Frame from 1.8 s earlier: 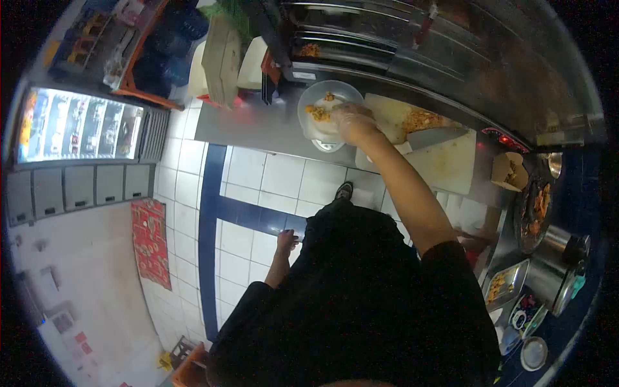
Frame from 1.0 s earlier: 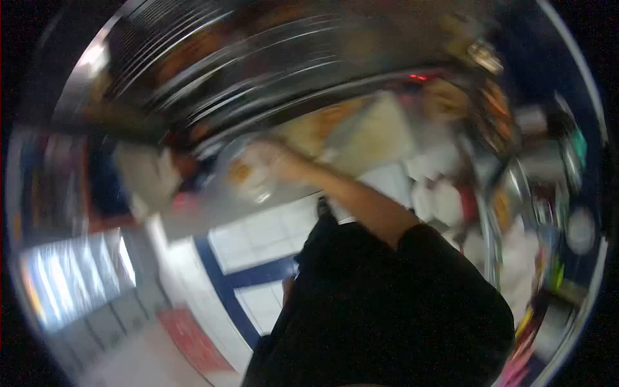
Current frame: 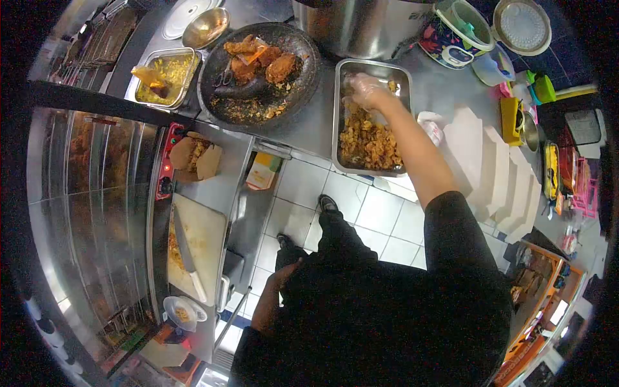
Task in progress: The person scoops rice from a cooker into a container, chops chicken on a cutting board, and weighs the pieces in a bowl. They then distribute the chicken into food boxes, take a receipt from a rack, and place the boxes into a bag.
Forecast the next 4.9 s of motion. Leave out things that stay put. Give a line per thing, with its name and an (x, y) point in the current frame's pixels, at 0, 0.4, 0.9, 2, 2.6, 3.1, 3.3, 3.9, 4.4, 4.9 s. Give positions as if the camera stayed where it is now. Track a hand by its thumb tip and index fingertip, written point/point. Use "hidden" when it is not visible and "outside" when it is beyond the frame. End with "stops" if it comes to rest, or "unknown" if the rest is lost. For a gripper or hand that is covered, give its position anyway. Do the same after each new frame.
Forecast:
translucent plastic bowl: (181, 313) (181, 313) (181, 313) (181, 313) (181, 313) (181, 313) (181, 313) (181, 313) (180, 312) (198, 309)
portion of fried chicken pieces: (181, 313) (181, 313) (181, 313) (181, 313) (181, 313) (181, 313) (181, 313) (181, 313) (181, 313) (190, 304)
left hand: (300, 260)/(305, 271) (301, 248)/(309, 261) (271, 310)/(282, 307) (296, 333)/(300, 329) (266, 334)/(269, 330) (281, 324)/(286, 322) (253, 323)/(259, 320) (213, 340)/(217, 334) (188, 329)/(193, 324) (194, 325)/(194, 317)
right hand: (352, 93)/(349, 81) (382, 80)/(385, 72) (383, 80)/(385, 74) (166, 318)/(167, 315) (168, 323)/(169, 316) (234, 269)/(236, 265) (228, 263)/(232, 260) (208, 290)/(212, 287) (217, 308)/(216, 304) (272, 298)/(271, 294)

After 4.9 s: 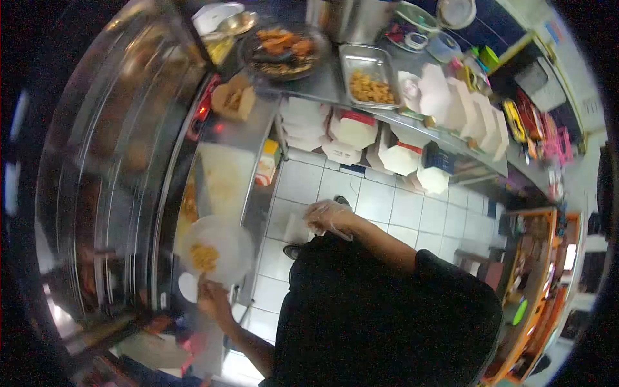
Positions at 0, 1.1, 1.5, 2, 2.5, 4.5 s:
translucent plastic bowl: (218, 252) (438, 92) (438, 85) (311, 151) (191, 302) (181, 304)
portion of fried chicken pieces: (203, 257) (424, 106) stops
left hand: (209, 277)/(209, 270) (443, 81)/(439, 81) (440, 78)/(436, 78) (306, 174)/(309, 177) (209, 317)/(213, 312) (358, 300)/(359, 301)
right hand: (310, 218)/(307, 217) (435, 158)/(431, 162) (426, 153)/(422, 157) (392, 74)/(388, 76) (349, 77)/(348, 77) (163, 285)/(163, 280)

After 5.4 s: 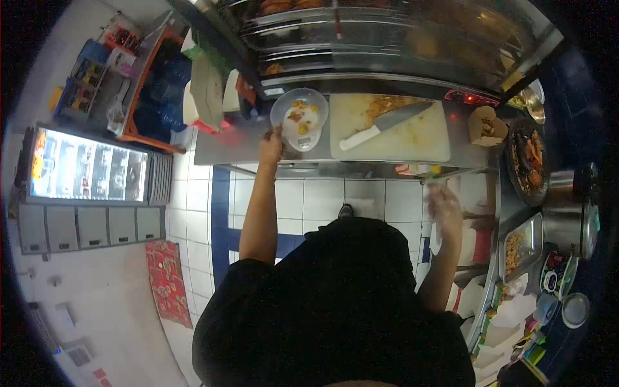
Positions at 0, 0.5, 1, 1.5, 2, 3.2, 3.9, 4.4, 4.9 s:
translucent plastic bowl: (299, 114) (403, 149) (522, 329) (508, 337) (549, 262) (299, 117) stops
portion of fried chicken pieces: (303, 116) (376, 138) (517, 304) (502, 314) (489, 321) stops
portion of fried chicken pieces: hidden hidden hidden hidden hidden hidden hidden (521, 253) (525, 240)
left hand: (277, 126)/(280, 133) (375, 160)/(379, 146) (523, 319)/(526, 315) (511, 343)/(514, 340) (552, 271)/(550, 261) (272, 169)/(272, 164) (331, 226)/(327, 225) (319, 248)/(321, 239) (327, 241)/(324, 240)
right hand: (435, 187)/(430, 186) (459, 279)/(456, 273) (483, 350)/(486, 345) (489, 348)/(492, 342) (503, 322)/(498, 319) (509, 243)/(518, 237) (509, 247)/(513, 245) (534, 247)/(530, 242) (535, 229)/(530, 224)

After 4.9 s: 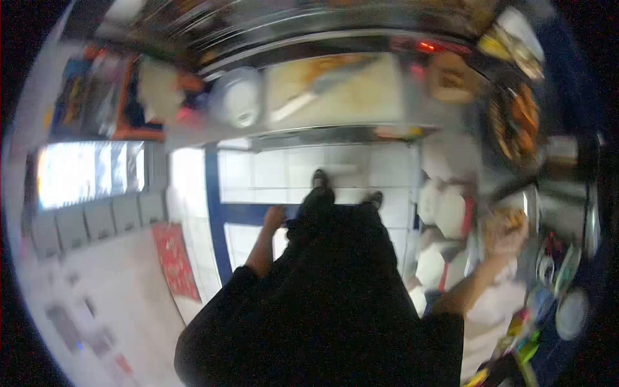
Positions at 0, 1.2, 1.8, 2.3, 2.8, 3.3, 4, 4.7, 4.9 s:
translucent plastic bowl: (238, 96) (238, 96) (238, 96) (241, 95) (483, 341) (473, 351) (504, 335) (231, 103) (234, 98)
portion of fried chicken pieces: (509, 222) (237, 95) (237, 95) (236, 91) (485, 342) (464, 355) hidden hidden hidden
left hand: (287, 211)/(285, 210) (247, 204)/(251, 205) (207, 140)/(208, 138) (226, 115)/(227, 103) (474, 346)/(476, 343) (480, 365)/(483, 359) (507, 339)/(514, 331) (216, 118)/(222, 121) (219, 115)/(225, 119)
right hand: (520, 211)/(514, 203) (257, 88)/(262, 93) (374, 245)/(371, 246) (355, 279)/(356, 279) (366, 310)/(362, 308) (350, 329)/(346, 326) (410, 324)/(407, 323) (494, 230)/(495, 226) (493, 225)/(495, 222)

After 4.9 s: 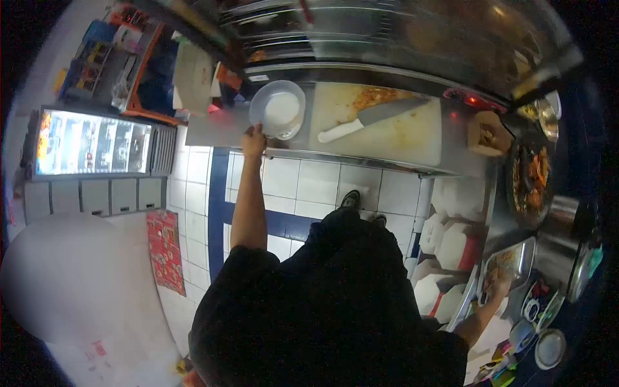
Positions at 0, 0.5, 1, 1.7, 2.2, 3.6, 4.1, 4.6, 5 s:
translucent plastic bowl: (278, 107) (280, 108) (280, 108) (280, 108) (280, 108) (293, 120) (378, 208) (402, 296) (411, 342)
portion of fried chicken pieces: hidden (489, 276) (436, 210) (311, 102) (301, 98) (310, 119) (391, 194) (402, 274) (407, 318)
left hand: (259, 122)/(264, 127) (315, 206)/(314, 205) (303, 228)/(303, 230) (268, 275)/(271, 276) (256, 208)/(259, 208) (263, 131)/(267, 123) (341, 202)/(350, 185) (384, 291)/(394, 283) (407, 341)/(417, 335)
right hand: (493, 265)/(495, 263) (500, 274)/(501, 275) (518, 238)/(519, 236) (271, 105)/(271, 97) (381, 229)/(382, 229) (320, 189)/(323, 178) (358, 198)/(374, 188) (385, 299)/(392, 296) (400, 345)/(403, 343)

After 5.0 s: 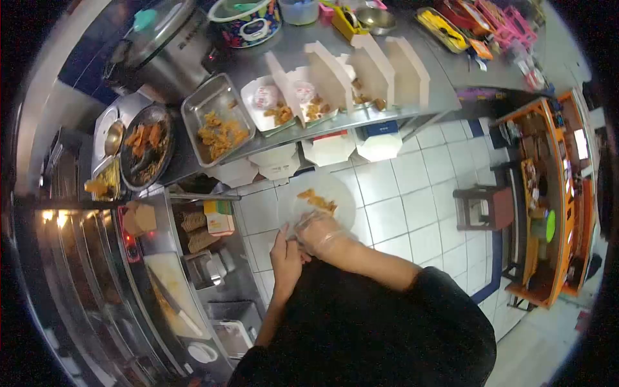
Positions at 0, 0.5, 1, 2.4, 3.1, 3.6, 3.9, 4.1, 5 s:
translucent plastic bowl: (317, 207) (391, 54) (409, 60) (331, 121) (316, 142) (277, 160) (238, 166) (240, 167) (206, 179)
portion of fried chicken pieces: (318, 201) (373, 64) (403, 82) (398, 97) (398, 97) hidden hidden hidden hidden
left hand: (292, 238)/(289, 222) (368, 53)/(366, 57) (424, 58)/(416, 55) (316, 124)/(302, 118) (301, 154)/(290, 151) (251, 176)/(249, 170) (206, 180)/(208, 173) (207, 180)/(210, 172) (196, 195)/(197, 192)
right hand: (307, 238)/(307, 232) (442, 82)/(452, 82) (437, 73)/(435, 77) (406, 93)/(401, 92) (405, 75)/(404, 77) (367, 67)/(368, 68) (357, 78)/(358, 80) (358, 93)/(363, 91) (360, 52)/(360, 51)

